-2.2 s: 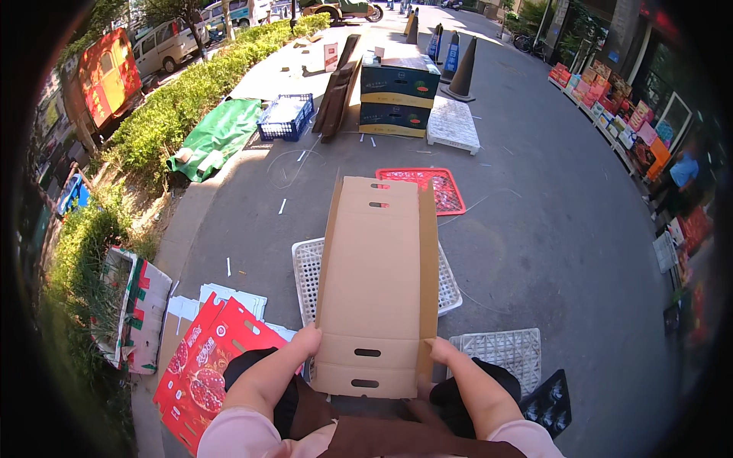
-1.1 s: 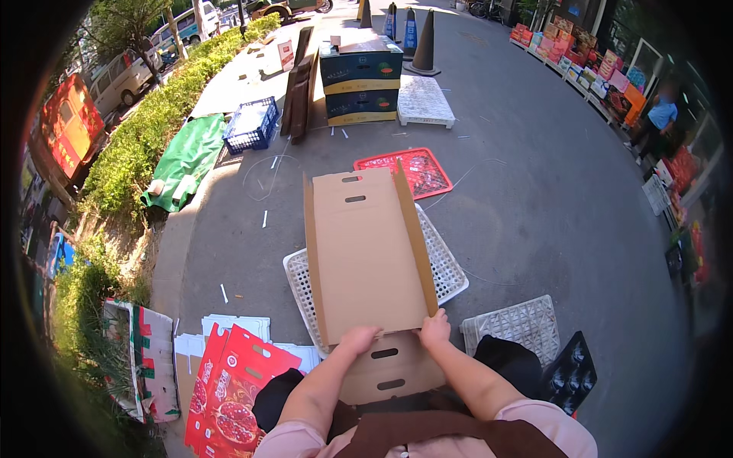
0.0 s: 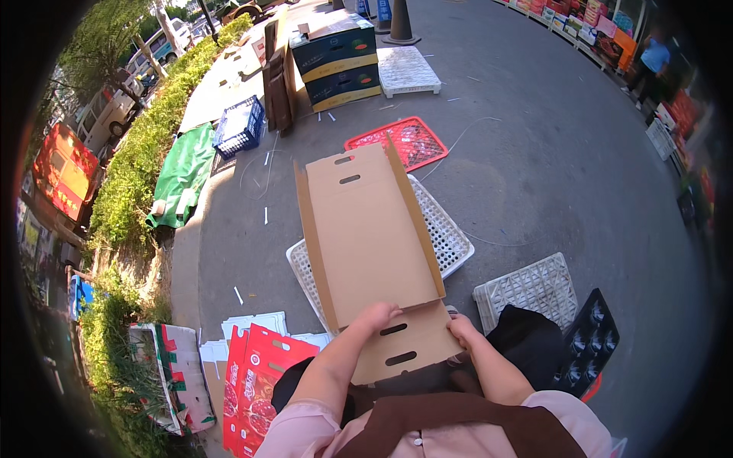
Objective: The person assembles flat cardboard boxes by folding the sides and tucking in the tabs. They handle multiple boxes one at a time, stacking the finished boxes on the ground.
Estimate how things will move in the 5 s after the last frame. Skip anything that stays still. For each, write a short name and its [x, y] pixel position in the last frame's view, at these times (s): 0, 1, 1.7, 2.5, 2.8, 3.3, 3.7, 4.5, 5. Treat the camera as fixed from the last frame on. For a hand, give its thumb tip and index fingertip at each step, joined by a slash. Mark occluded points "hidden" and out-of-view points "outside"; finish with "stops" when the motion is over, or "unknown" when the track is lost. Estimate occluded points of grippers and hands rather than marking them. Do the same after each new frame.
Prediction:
red pomegranate cardboard box with brown interior: [369, 243] [352, 255] [352, 266] [363, 260] [359, 254] [357, 251] [357, 250] [365, 261] [372, 276]
left hand: [402, 312]/[397, 312] [374, 313]/[367, 304] [347, 340]/[323, 329] [356, 356]/[335, 331] [346, 342]/[341, 338] [349, 326]/[325, 319] [353, 327]/[336, 319] [369, 350]/[375, 341] [371, 366]/[377, 358]
right hand: [447, 324]/[444, 321] [440, 301]/[437, 299] [439, 304]/[440, 299] [445, 305]/[444, 301] [439, 302]/[443, 300] [432, 293]/[448, 289] [420, 316]/[414, 293] [426, 327]/[417, 326] [438, 345]/[431, 347]

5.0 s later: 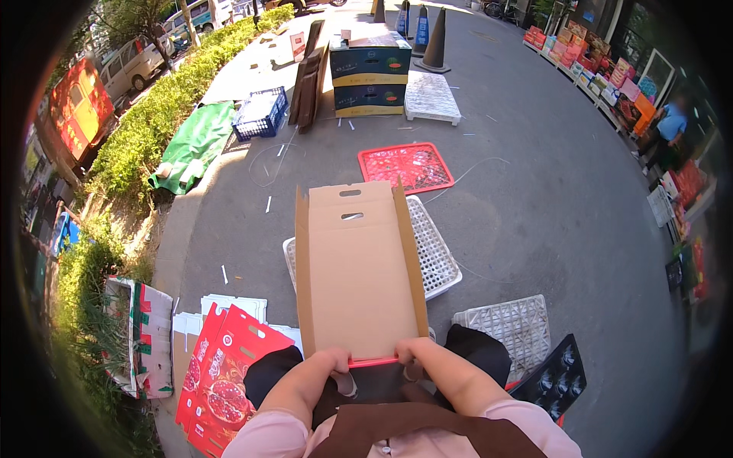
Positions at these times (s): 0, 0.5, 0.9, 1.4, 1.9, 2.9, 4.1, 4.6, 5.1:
red pomegranate cardboard box with brown interior: [360, 283] [361, 288] [365, 287] [373, 286] [362, 279] [314, 252] [362, 261] [357, 251] [360, 254]
left hand: [342, 368]/[349, 362] [339, 372]/[340, 372] [341, 373]/[340, 373] [350, 371]/[353, 370] [380, 356]/[383, 355] [205, 204]/[218, 191] [321, 335]/[319, 330] [356, 321]/[359, 314] [379, 318]/[380, 314]
right hand: [410, 360]/[403, 361] [416, 361]/[412, 365] [418, 363]/[408, 367] [415, 371]/[409, 368] [402, 363]/[395, 354] [448, 238]/[452, 235] [434, 318]/[433, 306] [411, 310]/[422, 302] [428, 327]/[449, 315]

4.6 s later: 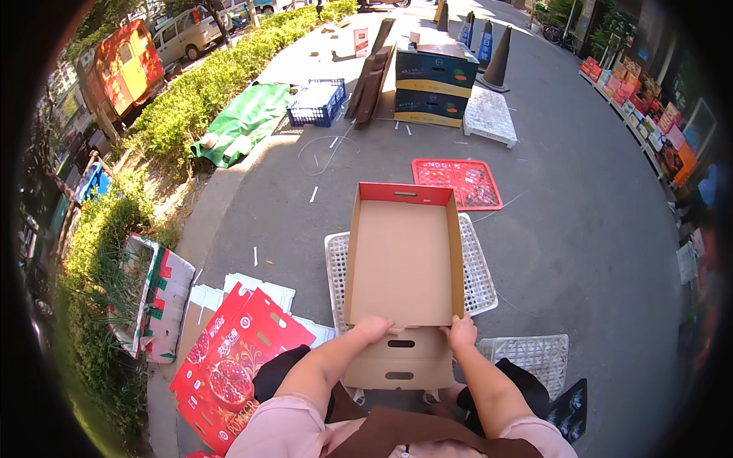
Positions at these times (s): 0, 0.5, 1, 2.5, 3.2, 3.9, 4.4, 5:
red pomegranate cardboard box with brown interior: [403, 261] [407, 265] [412, 266] [408, 273] [406, 266] [399, 288] [401, 307] [399, 302]
left hand: [387, 330]/[392, 324] [411, 332]/[413, 328] [409, 336]/[409, 335] [353, 330]/[342, 319] [364, 322]/[355, 293] [360, 365]/[370, 363] [357, 379]/[366, 380] [390, 373]/[388, 361]
right hand: [444, 330]/[456, 323] [456, 349]/[479, 340] [466, 346]/[464, 335] [455, 328]/[465, 327] [439, 340]/[436, 314] [432, 365]/[423, 363] [433, 386]/[429, 386] [436, 373]/[430, 369]

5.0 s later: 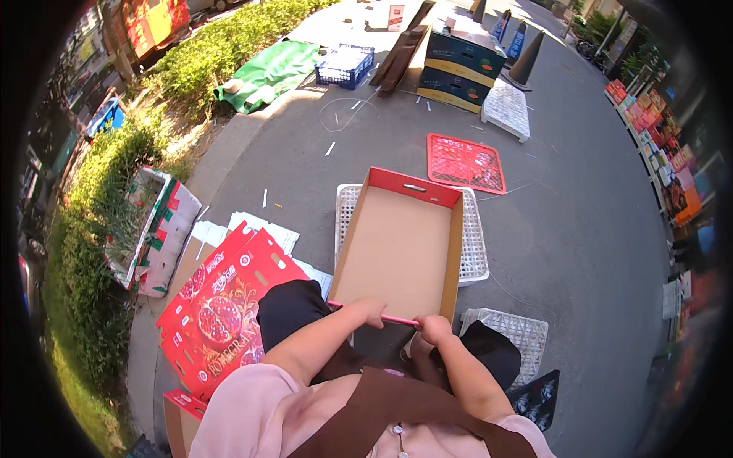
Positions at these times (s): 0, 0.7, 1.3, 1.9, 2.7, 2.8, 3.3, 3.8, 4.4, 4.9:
red pomegranate cardboard box with brown interior: [399, 252] [197, 252] [184, 449] [195, 457] [195, 457] [195, 457] [195, 457] [195, 457] hidden hidden
red pomegranate cardboard box with brown interior: [227, 315] [227, 315] [227, 315] [227, 315] [233, 324] [232, 320] [172, 283] [196, 124] [394, 226] [399, 218]
left hand: [380, 321]/[379, 310] [266, 317]/[267, 307] [212, 440]/[209, 430] [256, 368]/[271, 368] [271, 347]/[284, 347] [267, 345]/[276, 343] [189, 292]/[192, 284] [200, 200]/[208, 183] [373, 255]/[368, 228] [360, 223]/[344, 186]
right hand: [422, 329]/[417, 325] [298, 343]/[278, 332] [293, 348]/[278, 342] [297, 319]/[289, 313] [322, 323]/[314, 313] [324, 323]/[317, 314] [321, 319]/[316, 316] [401, 300]/[398, 293] [382, 344]/[402, 314] [481, 290]/[477, 276]

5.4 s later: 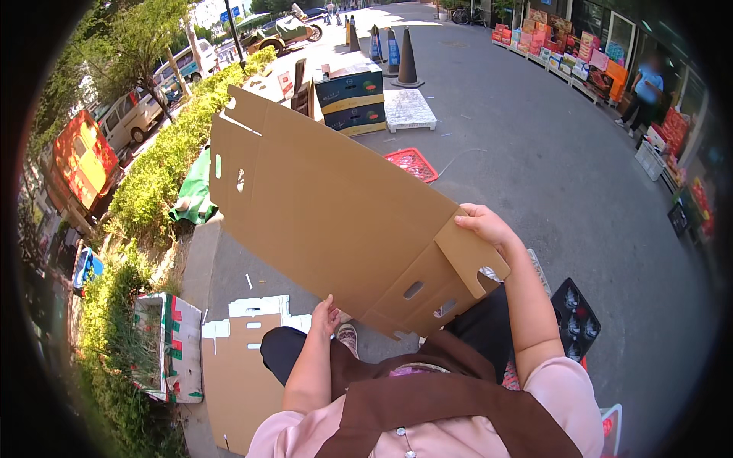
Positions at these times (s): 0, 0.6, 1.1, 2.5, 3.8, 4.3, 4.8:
red pomegranate cardboard box with brown interior: [338, 212] [364, 204] [370, 195] [354, 230] [341, 224] [343, 218] [338, 214]
left hand: [325, 296]/[328, 300] [360, 301]/[365, 314] [359, 289]/[362, 290] [342, 318]/[341, 308] [338, 333]/[336, 326] [356, 301]/[354, 300] [375, 292]/[377, 288]
right hand: [455, 220]/[445, 218] [447, 228]/[435, 222] [485, 207]/[476, 204] [412, 287]/[415, 276] [410, 270]/[411, 269] [405, 273]/[408, 270] [404, 275]/[407, 272]

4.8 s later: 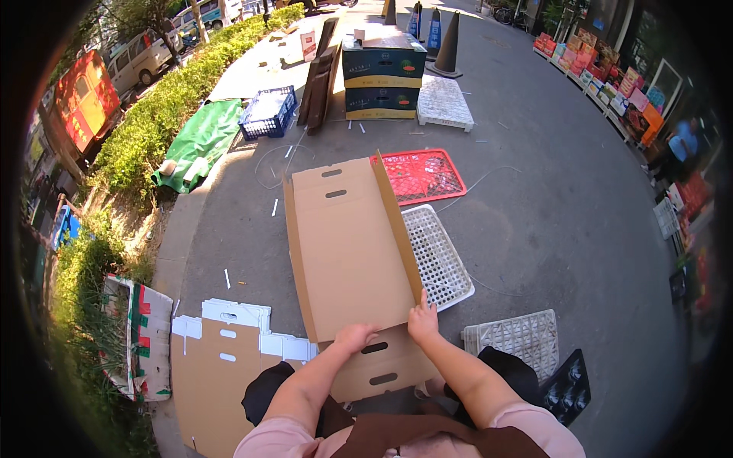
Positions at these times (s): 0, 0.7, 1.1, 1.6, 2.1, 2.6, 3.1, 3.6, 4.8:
red pomegranate cardboard box with brown interior: [353, 261] [361, 258] [373, 266] [359, 261] [370, 267] [348, 273] [359, 279] [367, 279] [361, 275]
left hand: [376, 335]/[379, 328] [379, 332]/[378, 330] [381, 343]/[380, 343] [372, 341]/[370, 341] [361, 341]/[367, 336] [339, 359]/[304, 327] [311, 377]/[309, 364] [317, 364]/[316, 359] [360, 366]/[358, 350]
right hand: [413, 318]/[417, 313] [432, 353]/[435, 344] [438, 345]/[434, 337] [431, 333]/[435, 321] [416, 338]/[416, 333] [407, 337]/[407, 333] [417, 343]/[417, 337] [415, 358]/[415, 350] [404, 354]/[394, 344]

